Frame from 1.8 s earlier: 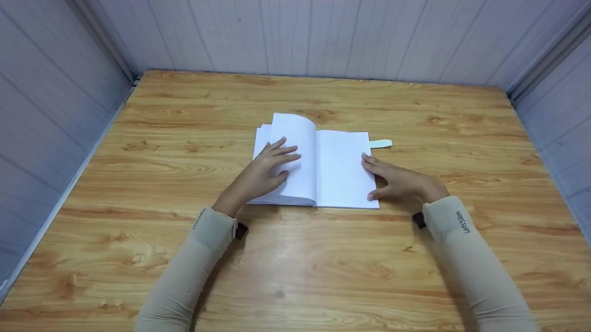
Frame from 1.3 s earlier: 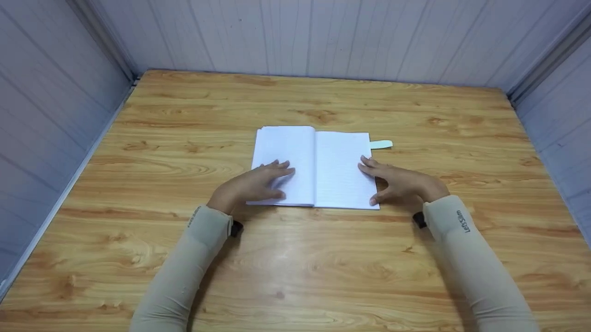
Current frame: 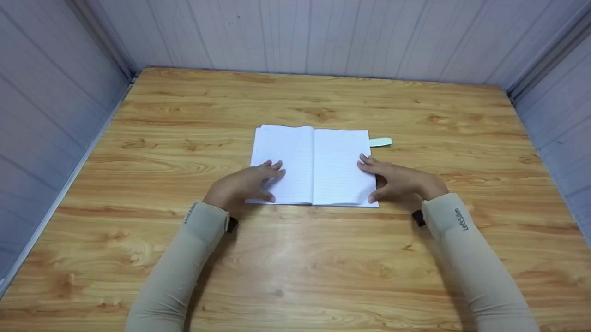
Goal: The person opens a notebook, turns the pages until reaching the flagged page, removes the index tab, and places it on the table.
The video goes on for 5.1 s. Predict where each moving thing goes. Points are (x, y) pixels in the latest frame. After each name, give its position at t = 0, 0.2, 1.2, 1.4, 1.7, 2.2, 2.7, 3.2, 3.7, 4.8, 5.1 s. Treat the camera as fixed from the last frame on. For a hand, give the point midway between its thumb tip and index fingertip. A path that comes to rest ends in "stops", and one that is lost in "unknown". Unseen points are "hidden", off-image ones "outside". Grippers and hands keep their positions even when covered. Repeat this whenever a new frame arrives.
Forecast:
left hand: (277, 183) (277, 183) (290, 180) (301, 179) (323, 182) (345, 189) (353, 193) (349, 185) (341, 163) (293, 143) (293, 143)

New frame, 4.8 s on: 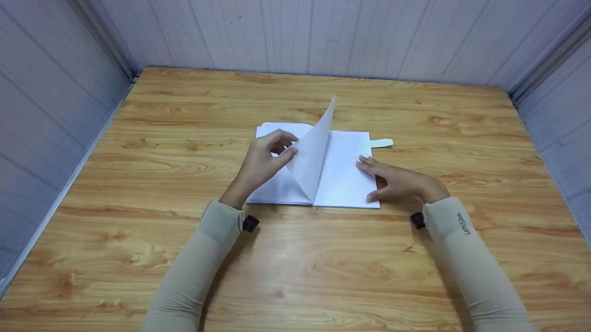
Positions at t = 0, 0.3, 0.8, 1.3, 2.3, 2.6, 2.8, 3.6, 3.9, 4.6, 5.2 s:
left hand: (294, 144) (294, 144) (291, 149) (287, 169) (274, 178) unknown

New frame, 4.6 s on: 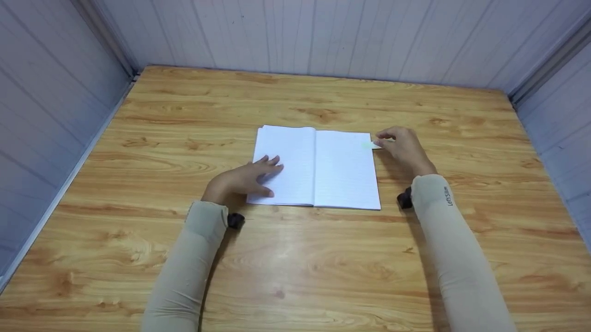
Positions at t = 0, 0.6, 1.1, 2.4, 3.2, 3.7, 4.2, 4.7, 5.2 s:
pale green index tab: (375, 145) (374, 145) (371, 146) (376, 142) (386, 143) stops
right hand: (373, 138) (371, 139) (370, 143) (377, 137) (386, 137) stops

